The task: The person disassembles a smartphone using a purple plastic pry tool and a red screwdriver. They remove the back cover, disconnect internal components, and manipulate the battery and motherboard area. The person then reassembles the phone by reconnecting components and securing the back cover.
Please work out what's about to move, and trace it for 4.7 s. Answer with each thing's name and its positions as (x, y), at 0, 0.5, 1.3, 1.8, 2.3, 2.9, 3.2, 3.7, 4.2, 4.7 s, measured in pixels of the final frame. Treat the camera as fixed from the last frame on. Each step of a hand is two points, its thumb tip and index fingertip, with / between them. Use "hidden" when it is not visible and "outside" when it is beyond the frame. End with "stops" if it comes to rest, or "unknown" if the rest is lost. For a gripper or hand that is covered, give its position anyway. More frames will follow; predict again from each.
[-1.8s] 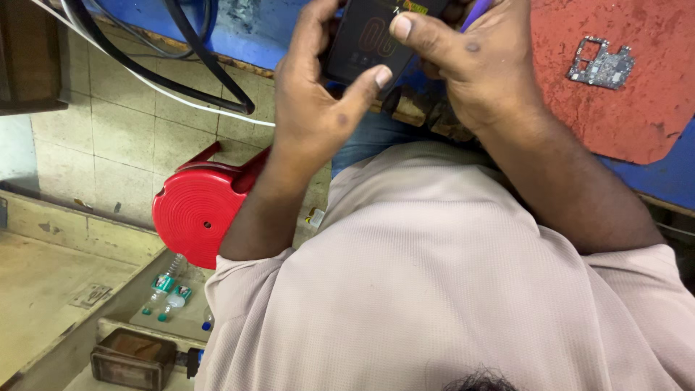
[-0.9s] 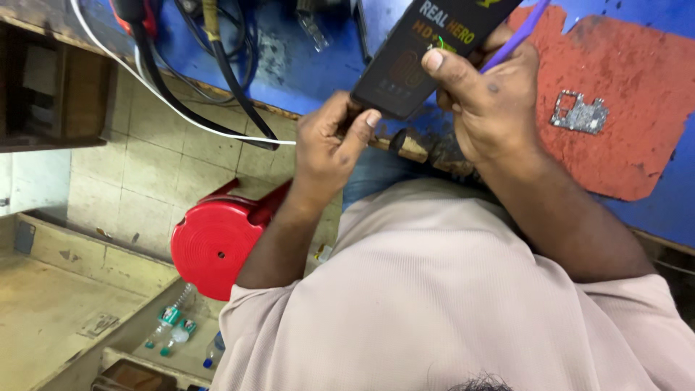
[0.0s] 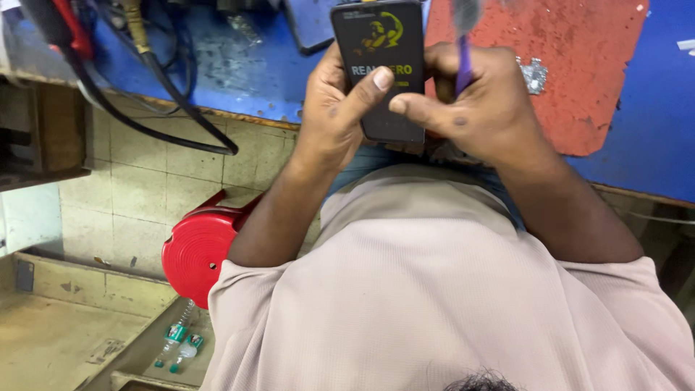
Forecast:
black smartphone with printed screen film: (382, 71) (392, 77) (398, 83) (396, 87) (398, 85) (402, 82) stops
purple toothbrush: (464, 54) (510, 55) (509, 57) (508, 58) (510, 59) (520, 39) (519, 38) (523, 34) (523, 34) (520, 40)
left hand: (385, 75)/(384, 47) (391, 79)/(397, 69) (400, 87)/(401, 67) (400, 88)/(399, 67) (401, 87)/(401, 67) (406, 81)/(406, 63) (404, 83)/(408, 58) stops
right hand: (408, 94)/(411, 70) (434, 85)/(437, 85) (440, 95)/(448, 91) (440, 97)/(447, 93) (437, 95)/(447, 97) (442, 89)/(447, 89) stops

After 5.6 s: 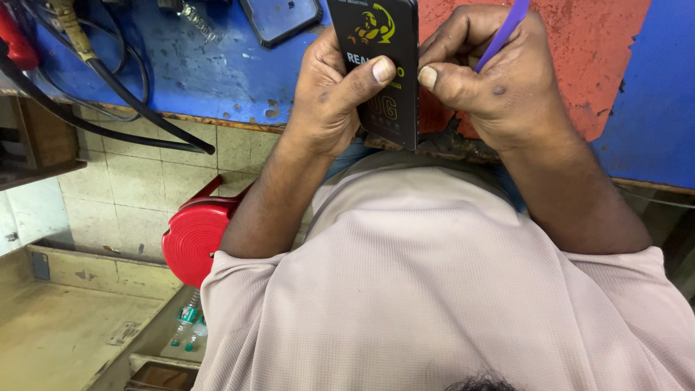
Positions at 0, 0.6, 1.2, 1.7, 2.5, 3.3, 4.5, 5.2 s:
black smartphone with printed screen film: (380, 65) (380, 64) (378, 63) (377, 63) (374, 63) (373, 65) (378, 64) (420, 54)
purple toothbrush: (508, 27) (507, 27) (506, 26) (505, 25) (500, 27) (500, 24) (526, 1) (445, 178)
left hand: (386, 66)/(386, 43) (387, 66)/(385, 41) (385, 66)/(385, 43) (385, 66)/(385, 43) (382, 65)/(381, 39) (381, 67)/(381, 36) (387, 56)/(386, 27) (388, 81)/(347, 33)
right hand: (426, 75)/(434, 75) (424, 73)/(434, 74) (421, 72)/(433, 74) (424, 71)/(434, 69) (417, 71)/(428, 75) (418, 74)/(427, 75) (431, 65)/(430, 56) (456, 72)/(452, 65)

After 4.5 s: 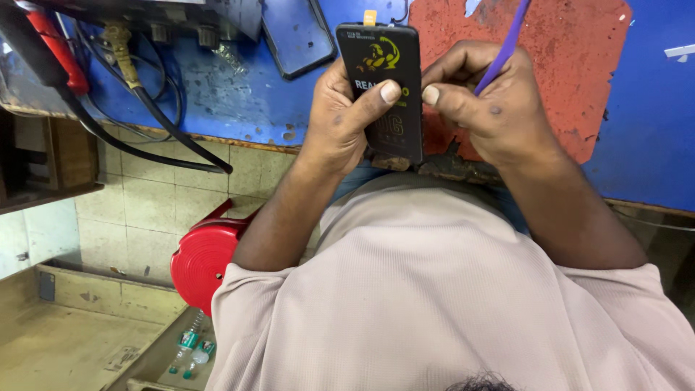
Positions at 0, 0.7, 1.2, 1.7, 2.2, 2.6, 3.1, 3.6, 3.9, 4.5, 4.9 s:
black smartphone with printed screen film: (384, 92) (421, 84) (420, 94) (413, 111) (410, 107) (419, 110) (419, 111) (412, 111) (419, 112) (421, 111) (425, 108)
purple toothbrush: (509, 41) (445, 191) (430, 194) (438, 162) (497, 73) (490, 69) (469, 55) (447, 41) (445, 26) (482, 47) (494, 67)
left hand: (392, 86)/(391, 62) (393, 106)/(359, 67) (404, 129)/(390, 112) (395, 129)/(386, 107) (396, 116)/(383, 98) (409, 120)/(397, 102) (411, 123)/(399, 100) (411, 125)/(399, 95) (410, 124)/(405, 94) (410, 122)/(411, 92) (412, 117)/(413, 90)
right hand: (431, 94)/(430, 86) (452, 99)/(448, 93) (454, 105)/(433, 100) (443, 114)/(440, 102) (450, 95)/(446, 86) (444, 104)/(431, 97) (441, 108)/(429, 99) (437, 109)/(432, 101) (443, 107)/(439, 103) (438, 107)/(441, 101) (450, 96)/(442, 88)

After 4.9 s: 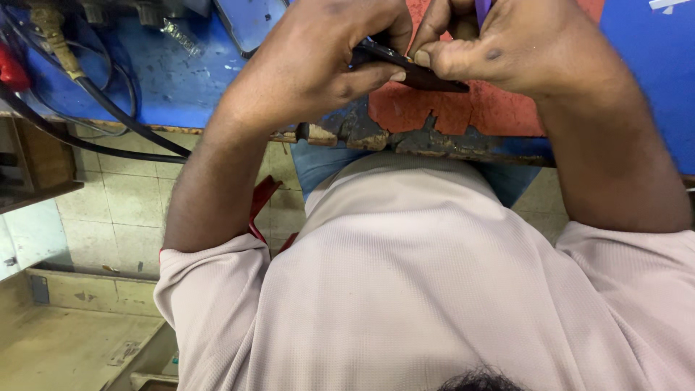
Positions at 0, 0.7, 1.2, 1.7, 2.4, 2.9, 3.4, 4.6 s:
purple toothbrush: (482, 11) (481, 7) (480, 5) outside outside outside (483, 7) (480, 11)

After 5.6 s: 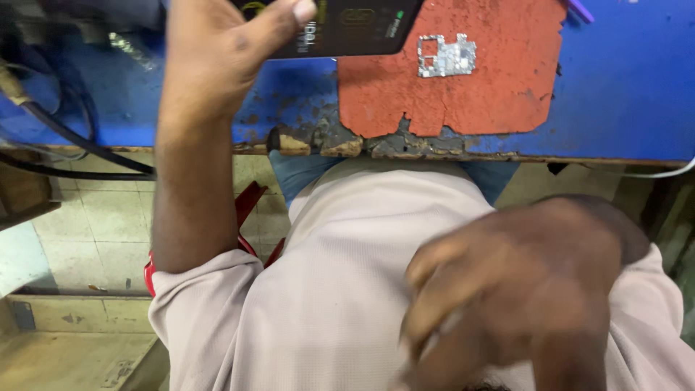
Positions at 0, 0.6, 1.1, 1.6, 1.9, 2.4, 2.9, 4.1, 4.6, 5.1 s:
black smartphone with printed screen film: (331, 22) (348, 27) (361, 13) (422, 4) outside outside outside outside outside outside
small metal motherboard cover plate: (447, 56) (447, 56) (510, 8) outside stops
left hand: (306, 4)/outside (330, 10)/outside outside outside outside (204, 26)/outside outside unknown
right hand: (547, 343)/(500, 321) (474, 171)/(461, 146) (503, 44)/outside (427, 39)/(434, 14) (408, 29)/outside (439, 27)/outside (434, 27)/(449, 1) (483, 6)/outside outside (436, 29)/outside

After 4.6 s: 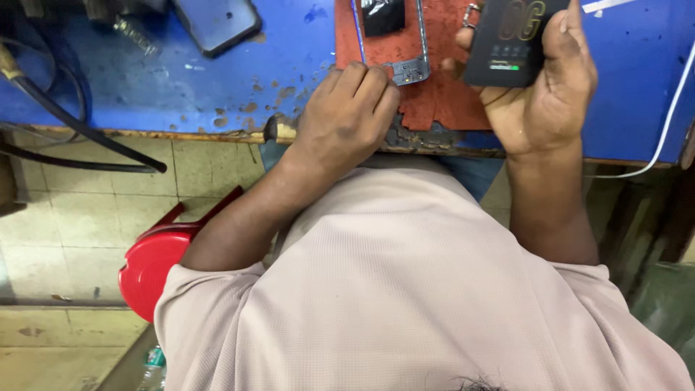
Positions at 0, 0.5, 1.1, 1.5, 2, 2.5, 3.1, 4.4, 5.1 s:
black smartphone with printed screen film: (516, 27) (433, 22) (432, 30) (432, 33) (431, 32) (430, 31) (437, 37) (458, 40) (463, 35)
blue plastic phone mid-frame: (389, 27) (403, 9) stops
left hand: (384, 101)/(384, 89) (441, 57)/outside (429, 49)/outside (428, 49)/outside (426, 50)/outside (427, 59)/outside (428, 47)/(410, 4) (423, 26)/(416, 27) (437, 10)/(432, 18)
right hand: (571, 17)/(528, 3) (434, 70)/outside (435, 75)/outside (435, 74)/outside (435, 76)/outside (431, 80)/outside (436, 74)/(441, 0) (463, 44)/(462, 40) (426, 71)/(485, 6)

